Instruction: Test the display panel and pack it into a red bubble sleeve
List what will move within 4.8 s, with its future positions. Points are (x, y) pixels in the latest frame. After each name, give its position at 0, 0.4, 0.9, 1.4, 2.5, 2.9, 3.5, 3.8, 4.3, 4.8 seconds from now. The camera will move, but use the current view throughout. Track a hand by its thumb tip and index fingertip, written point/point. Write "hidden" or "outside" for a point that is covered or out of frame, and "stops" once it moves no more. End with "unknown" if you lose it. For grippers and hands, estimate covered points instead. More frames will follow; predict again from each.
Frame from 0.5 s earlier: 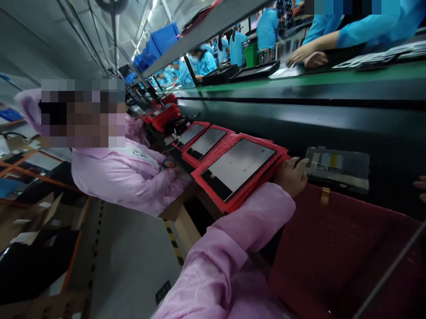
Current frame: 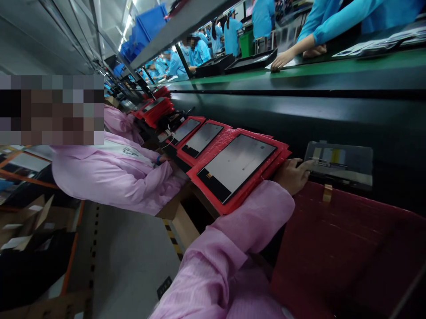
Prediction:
tablet display panel: hidden hidden (401, 285) (403, 282) (398, 280) outside outside (419, 302) (380, 284) (378, 277)
orange flex ribbon cable: (328, 194) (328, 194) (328, 194) (328, 194) (328, 194) (328, 194) (363, 239) (335, 233) (324, 232) (327, 233)
left hand: (308, 171)/(312, 162) (308, 174)/(312, 163) (306, 175)/(311, 166) (305, 174)/(310, 167) (298, 183)/(307, 177) (297, 236)/(307, 221) (312, 247)/(321, 227) (311, 242)/(319, 224) (310, 241)/(323, 228) (310, 242)/(323, 229)

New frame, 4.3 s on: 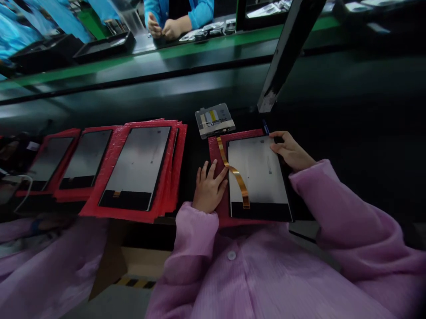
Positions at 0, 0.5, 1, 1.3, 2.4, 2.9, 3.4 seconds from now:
tablet display panel: (258, 175) (253, 173) (253, 175) (254, 175) (248, 151) (256, 171) (253, 172)
left hand: (225, 180)/(227, 167) (226, 181)/(228, 167) (226, 181)/(227, 167) (228, 191)/(232, 181) unknown
right hand: (272, 145)/(269, 138) (260, 202)/(258, 202) (261, 206)/(255, 203) (279, 194)/(280, 184) (245, 198)/(246, 170) (289, 196)/(284, 180) (253, 211)/(246, 205)

